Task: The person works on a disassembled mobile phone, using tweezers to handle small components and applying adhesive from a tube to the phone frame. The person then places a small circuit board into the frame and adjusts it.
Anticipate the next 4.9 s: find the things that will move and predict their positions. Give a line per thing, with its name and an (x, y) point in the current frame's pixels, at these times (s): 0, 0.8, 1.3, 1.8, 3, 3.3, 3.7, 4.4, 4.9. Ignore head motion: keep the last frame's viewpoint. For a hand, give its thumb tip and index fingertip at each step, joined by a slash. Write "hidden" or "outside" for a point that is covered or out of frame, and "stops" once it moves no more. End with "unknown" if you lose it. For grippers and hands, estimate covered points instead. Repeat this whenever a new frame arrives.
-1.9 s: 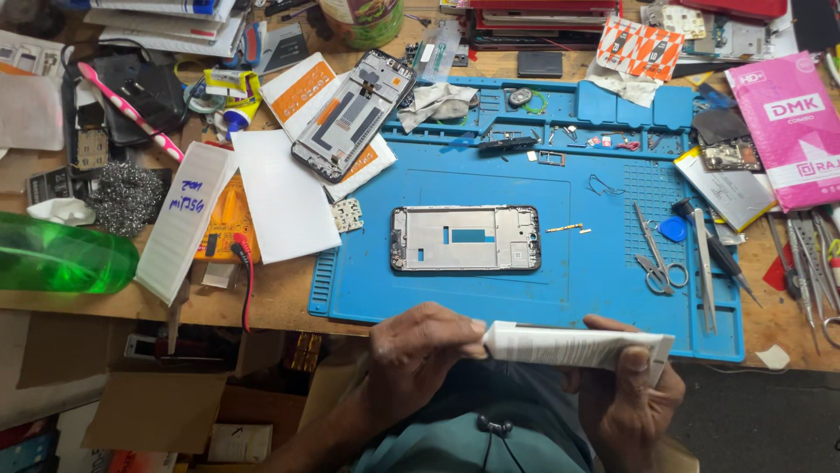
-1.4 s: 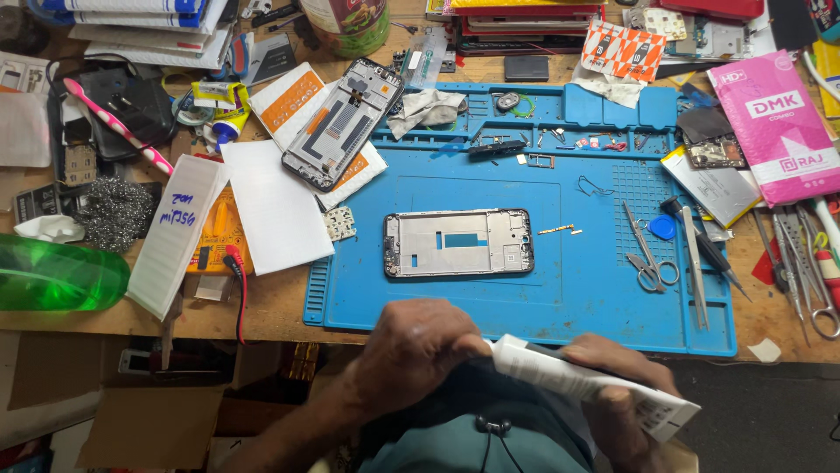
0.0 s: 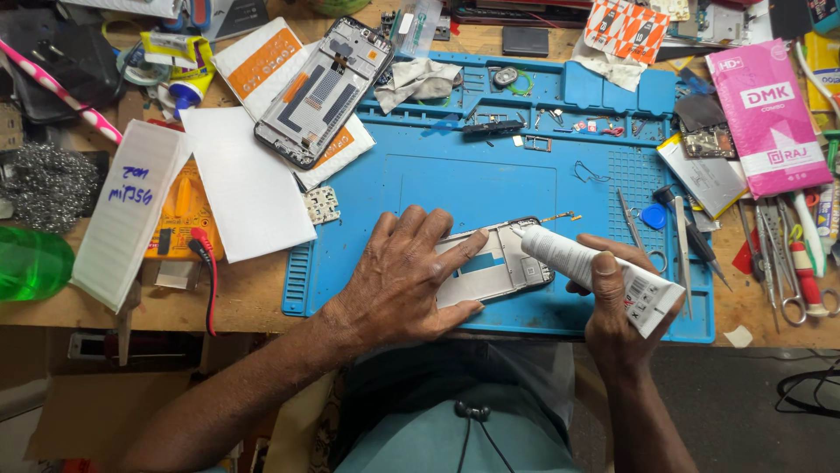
white adhesive tube: (598, 272) (585, 260) stops
right hand: (601, 257)/(587, 247) (589, 247)/(578, 241) (587, 246)/(575, 242) (589, 248)/(578, 245) (588, 245)/(574, 241) (590, 247)/(582, 244) (588, 251)/(586, 246) (592, 252)/(608, 242) (592, 249)/(588, 247)

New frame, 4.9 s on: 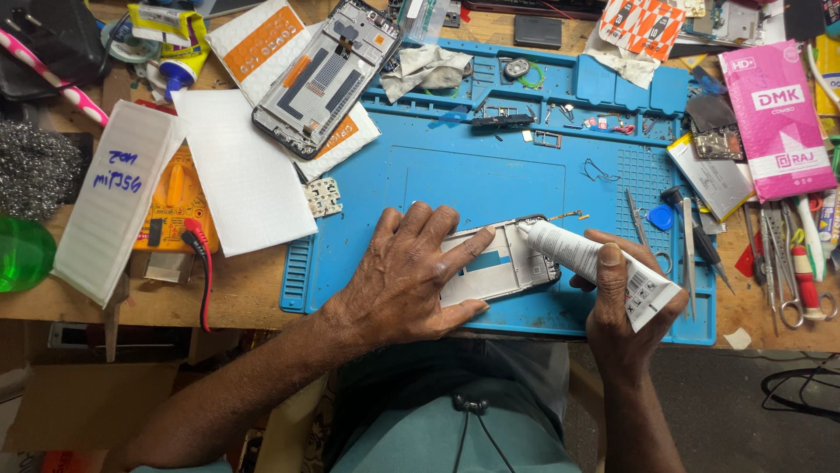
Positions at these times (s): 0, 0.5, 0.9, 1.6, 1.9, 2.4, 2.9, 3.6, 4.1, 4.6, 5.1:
white adhesive tube: (598, 265) (594, 270) (676, 273) (600, 271) (598, 270) (597, 270) (595, 270) (650, 276) (731, 317) (686, 213) (659, 176)
silver phone frame with rectangular cutouts: (486, 261) (485, 262) (487, 264) (486, 263) (484, 262) (484, 263) (485, 263) (486, 264) (512, 243) (501, 197) (498, 186)
right hand: (608, 252)/(601, 249) (602, 260)/(592, 246) (707, 262)/(662, 246) (600, 264)/(597, 250) (595, 263)/(592, 251) (595, 263)/(601, 255) (595, 262)/(600, 256) (674, 275)/(650, 250) (757, 343)/(729, 278) (715, 180)/(666, 183) (663, 132)/(629, 139)

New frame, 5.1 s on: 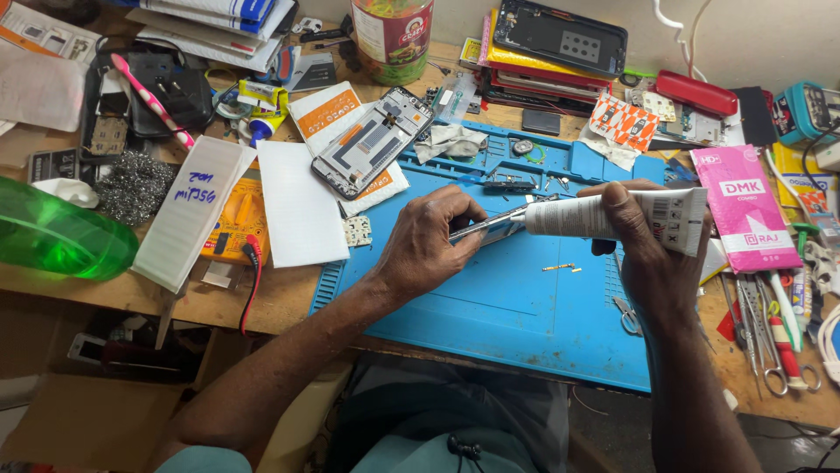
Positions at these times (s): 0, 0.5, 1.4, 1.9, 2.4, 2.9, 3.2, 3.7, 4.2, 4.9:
right hand: (610, 186)/(592, 192) (595, 187)/(578, 194) (589, 187)/(576, 201) (596, 186)/(581, 197) (590, 189)/(579, 200) (592, 183)/(582, 193) (595, 184)/(584, 194) (599, 185)/(585, 197) (607, 186)/(595, 202) (611, 181)/(602, 195)

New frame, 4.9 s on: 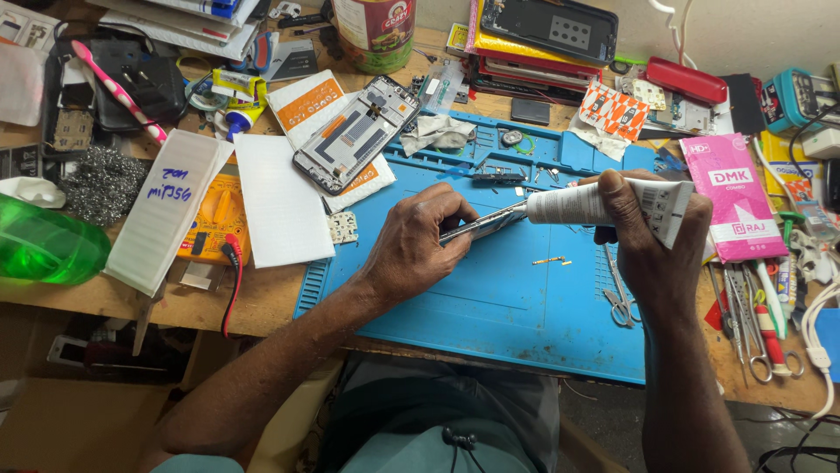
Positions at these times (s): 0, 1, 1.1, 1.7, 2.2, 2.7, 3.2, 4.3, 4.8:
white adhesive tube: (608, 205) (614, 204) (614, 205) (614, 207) (618, 206) (621, 210) (626, 211) (594, 236) (589, 232)
right hand: (604, 175)/(594, 189) (612, 174)/(602, 186) (612, 173)/(601, 187) (612, 175)/(604, 186) (615, 174)/(606, 189) (620, 175)/(608, 191) (624, 179)/(611, 191) (596, 214)/(585, 217) (580, 223)/(609, 210)

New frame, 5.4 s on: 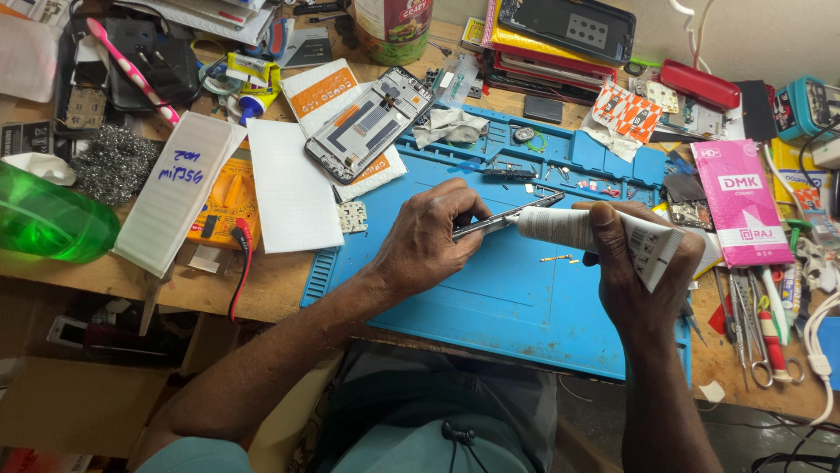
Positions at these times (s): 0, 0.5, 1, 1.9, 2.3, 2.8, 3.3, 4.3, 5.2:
white adhesive tube: (597, 235) (596, 237) (598, 236) (667, 347) (663, 327) (626, 280) (606, 259) (375, 273) (365, 227)
silver phone frame with rectangular cutouts: (501, 218) (502, 221) (501, 221) (476, 251) (476, 251) (476, 251) (476, 251) (476, 251) (484, 299)
crumpled grey-white cloth: (453, 126) (453, 126) (453, 126) (453, 126) (453, 126) (467, 128) (520, 196) (339, 85) (339, 85)
left hand: (482, 230)/(482, 225) (483, 233)/(483, 227) (482, 232)/(481, 228) (414, 205)/(422, 188) (446, 153)/(451, 132) (473, 123)/(482, 112) (533, 213)/(545, 212) (372, 259)/(379, 212) (387, 246)/(375, 221)
right hand: (596, 221)/(628, 208) (594, 222)/(612, 215) (603, 218)/(606, 220) (736, 376)/(663, 327) (730, 365)/(653, 315) (707, 298)/(635, 262) (662, 265)/(606, 236) (479, 326)/(487, 276) (526, 333)/(500, 256)

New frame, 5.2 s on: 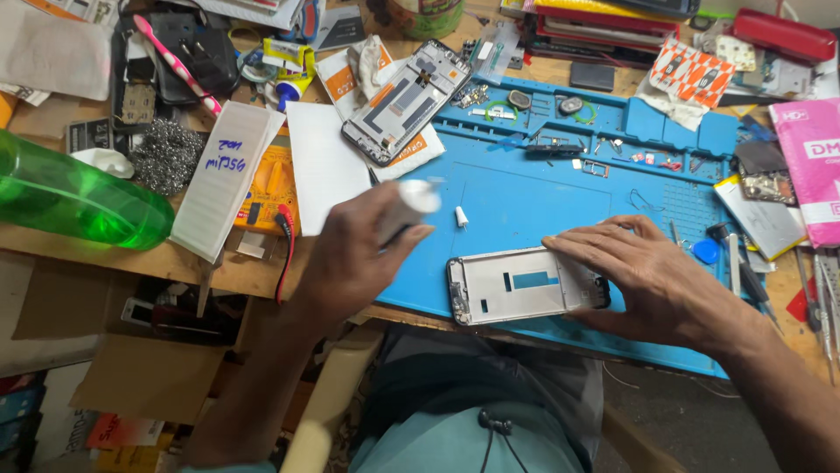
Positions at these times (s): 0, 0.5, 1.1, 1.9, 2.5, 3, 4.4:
white adhesive tube: (404, 210) (506, 169) (597, 139) (644, 120) (642, 122) (628, 124) (487, 180)
small white tube cap: (461, 217) (573, 152) (759, 46) (703, 89) (696, 92) (690, 100) hidden
left hand: (427, 229)/(415, 203) (541, 202)/(527, 183) (588, 78)/(621, 113) (643, 143)/(619, 131) (640, 148)/(618, 130) (628, 155)/(612, 113) (537, 339)/(531, 252)
right hand: (576, 319)/(547, 237) (543, 235)/(553, 189) (761, 48)/(746, 34) (723, 89)/(694, 76) (712, 93)/(686, 82) (704, 101)/(685, 87) (654, 246)/(653, 237)

